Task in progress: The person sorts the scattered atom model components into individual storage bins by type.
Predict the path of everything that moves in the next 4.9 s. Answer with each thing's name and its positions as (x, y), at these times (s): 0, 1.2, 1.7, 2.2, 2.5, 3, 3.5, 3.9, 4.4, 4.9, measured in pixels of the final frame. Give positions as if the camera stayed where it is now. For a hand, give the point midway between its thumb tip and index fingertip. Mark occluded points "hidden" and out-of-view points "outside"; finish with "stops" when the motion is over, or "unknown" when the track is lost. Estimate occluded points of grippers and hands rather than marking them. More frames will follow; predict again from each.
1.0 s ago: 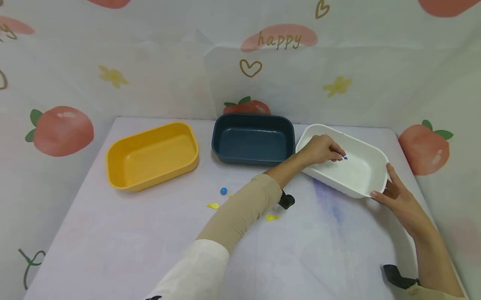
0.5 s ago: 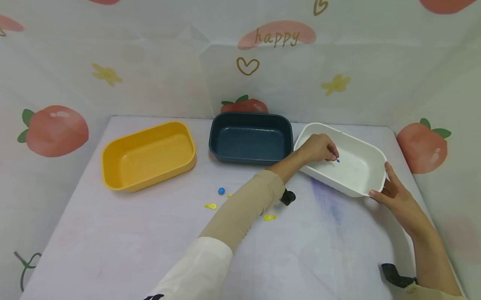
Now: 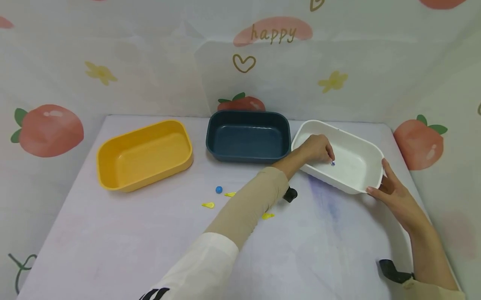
left hand: (331, 160) (341, 151) (342, 147) (312, 155) (296, 169) (278, 189) (263, 205) (254, 213) stops

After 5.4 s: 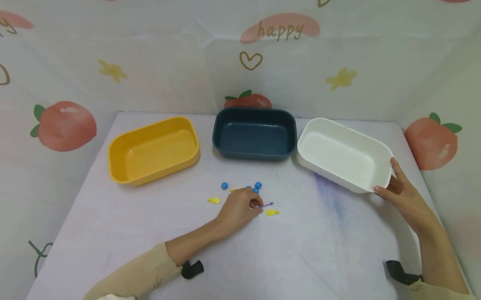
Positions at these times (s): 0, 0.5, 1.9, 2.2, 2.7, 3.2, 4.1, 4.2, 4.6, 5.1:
purple bond stick: (266, 205) (267, 205) (312, 159) (322, 152) (335, 146) (342, 143) (337, 153) (336, 154) (327, 158) (313, 165)
left hand: (261, 211) (262, 209) (310, 159) (321, 151) (337, 147) (345, 144) (342, 153) (340, 153) (333, 156) (337, 152)

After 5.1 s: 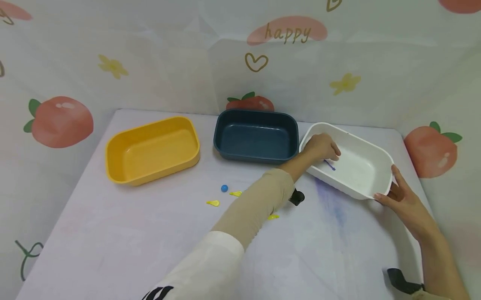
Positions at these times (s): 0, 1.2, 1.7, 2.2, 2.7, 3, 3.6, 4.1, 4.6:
left hand: (339, 157) (322, 134) (281, 131) (250, 137) (236, 139) (228, 137) (223, 140) (225, 138) (224, 135)
right hand: (387, 181) (362, 156) (330, 159) (300, 166) (277, 172) (269, 179) (260, 185) (255, 188) (254, 190)

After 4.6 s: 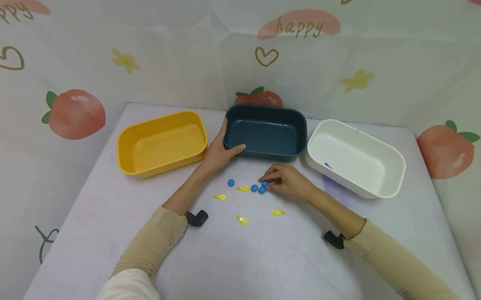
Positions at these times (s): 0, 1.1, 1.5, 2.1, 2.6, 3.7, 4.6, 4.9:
blue atom ball: (265, 184) (271, 171) (270, 156) (265, 136) (263, 126) (253, 127) (251, 131) (251, 132)
right hand: (261, 186) (267, 174) (266, 158) (262, 137) (260, 126) (250, 126) (248, 131) (248, 131)

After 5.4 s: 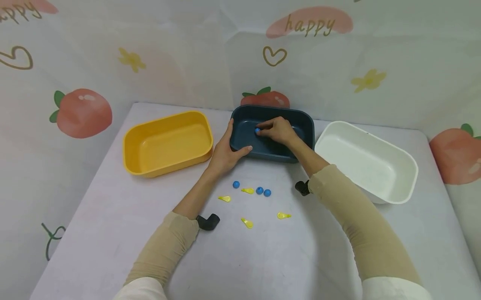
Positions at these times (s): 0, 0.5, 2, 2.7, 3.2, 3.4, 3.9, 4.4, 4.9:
blue atom ball: (268, 193) (268, 193) (268, 193) (268, 193) (268, 193) (268, 192) (271, 191) (270, 186) (270, 176)
right hand: (256, 129) (258, 126) (266, 169) (270, 191) (264, 194) (264, 194) (266, 194) (266, 190) (266, 180)

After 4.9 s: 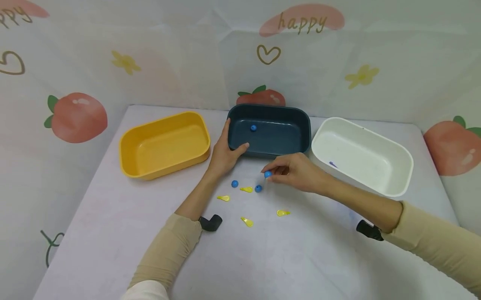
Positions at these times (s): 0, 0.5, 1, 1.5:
blue atom ball: (268, 174) (269, 160) (276, 138) (278, 126)
right hand: (263, 178) (264, 164) (272, 141) (275, 127)

